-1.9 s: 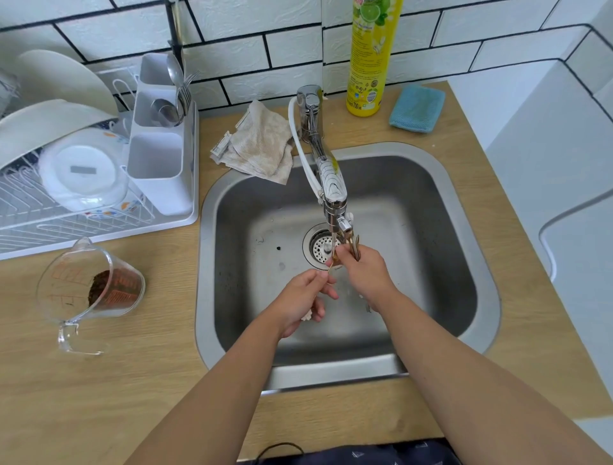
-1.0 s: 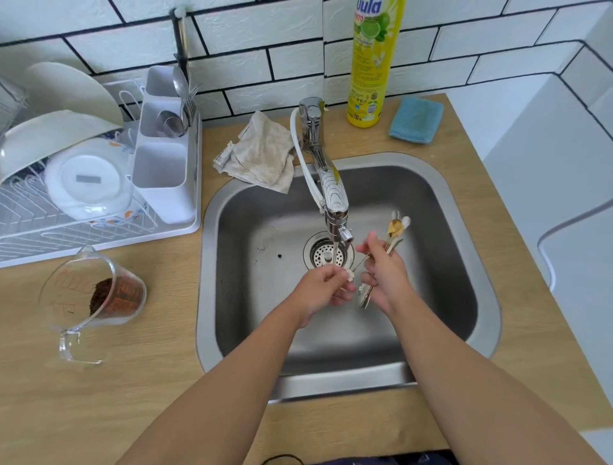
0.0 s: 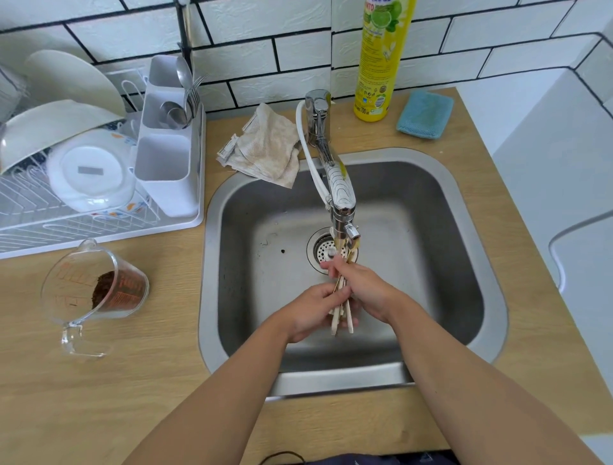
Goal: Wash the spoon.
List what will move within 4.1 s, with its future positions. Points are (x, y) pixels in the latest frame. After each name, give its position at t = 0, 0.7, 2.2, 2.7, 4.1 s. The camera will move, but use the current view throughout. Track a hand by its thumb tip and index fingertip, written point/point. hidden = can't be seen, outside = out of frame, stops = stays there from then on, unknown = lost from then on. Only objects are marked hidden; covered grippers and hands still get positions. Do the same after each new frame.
bunch of gold and silver spoons: (343, 286) (322, 289) stops
left hand: (349, 288)/(355, 300) (329, 289)/(332, 299) (328, 281)/(331, 298) (324, 277)/(331, 292) (326, 278)/(335, 299)
right hand: (332, 252)/(329, 278) (327, 267)/(335, 243) (330, 259)/(334, 247) (330, 263)/(331, 258) (337, 260)/(331, 259)

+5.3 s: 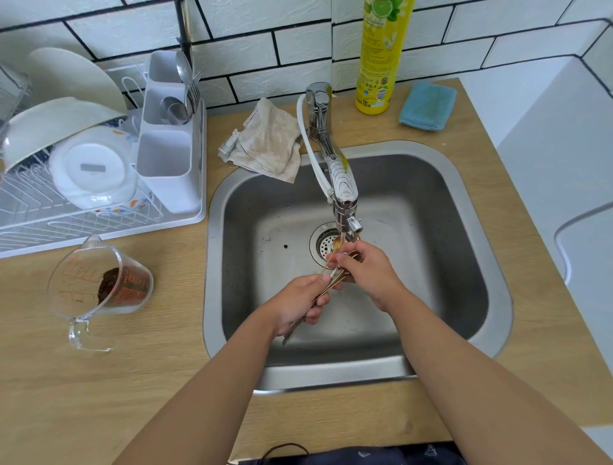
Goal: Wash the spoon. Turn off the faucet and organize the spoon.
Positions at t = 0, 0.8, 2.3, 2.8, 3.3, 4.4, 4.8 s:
bunch of gold and silver spoons: (326, 287) (323, 284) (344, 264) (321, 289) (282, 269) stops
left hand: (329, 273)/(339, 289) (328, 267)/(331, 286) (346, 262)/(347, 264) (327, 293)/(322, 306) (288, 268)/(287, 280) (286, 263)/(290, 276) (287, 263)/(290, 276)
right hand: (337, 256)/(336, 255) (326, 252)/(324, 265) (339, 247)/(333, 258) (330, 251)/(324, 241) (366, 212)/(363, 219) (360, 109)/(337, 83) (351, 138)/(325, 106)

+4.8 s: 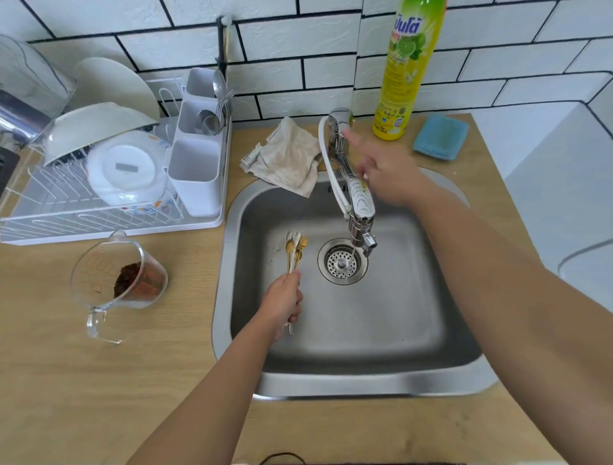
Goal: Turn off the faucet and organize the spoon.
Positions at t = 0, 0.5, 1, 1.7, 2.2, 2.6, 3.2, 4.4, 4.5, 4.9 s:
bunch of gold and silver spoons: (291, 274) (279, 250) (291, 251) (295, 266) (286, 247) (282, 244) (299, 272) (319, 284) (332, 295) (371, 290)
left hand: (296, 274)/(299, 287) (285, 254)/(292, 273) (292, 257)/(291, 279) (285, 289)/(285, 291) (286, 255)/(290, 276) (285, 256)/(284, 276) (293, 286)/(293, 291) (318, 277)/(318, 300) (333, 287)/(333, 310) (331, 281)/(355, 315)
right hand: (369, 160)/(347, 129) (404, 223)/(398, 238) (380, 249)/(381, 233) (387, 266)/(390, 247) (388, 253)/(395, 236) (392, 250)/(399, 232) (393, 259)/(397, 245) (341, 273)/(341, 293) (331, 276)/(328, 293) (369, 273)/(356, 285)

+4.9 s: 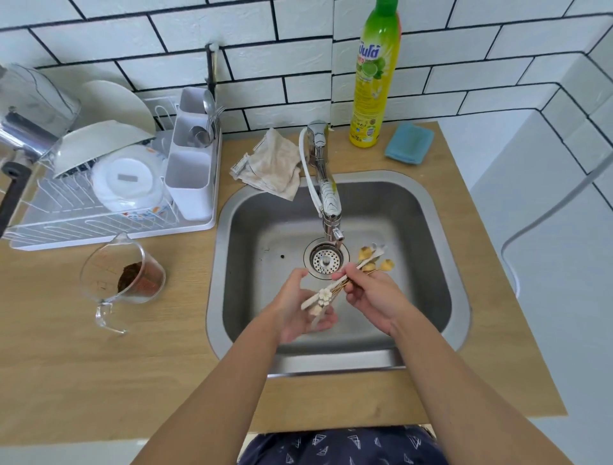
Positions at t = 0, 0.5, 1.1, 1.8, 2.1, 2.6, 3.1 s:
bunch of gold and silver spoons: (347, 280) (362, 271) (398, 265) (308, 163) (302, 181) (289, 147) (218, 136)
left hand: (312, 273)/(333, 303) (304, 269)/(323, 271) (303, 261)/(293, 252) (250, 183)/(291, 178) (244, 211)/(284, 201) (180, 184)/(197, 176) (132, 142)/(155, 146)
right hand: (345, 266)/(333, 276) (354, 262)/(345, 269) (383, 261)/(378, 278) (278, 151)/(268, 170) (275, 174)/(262, 190) (275, 143)/(259, 160) (208, 137)/(201, 143)

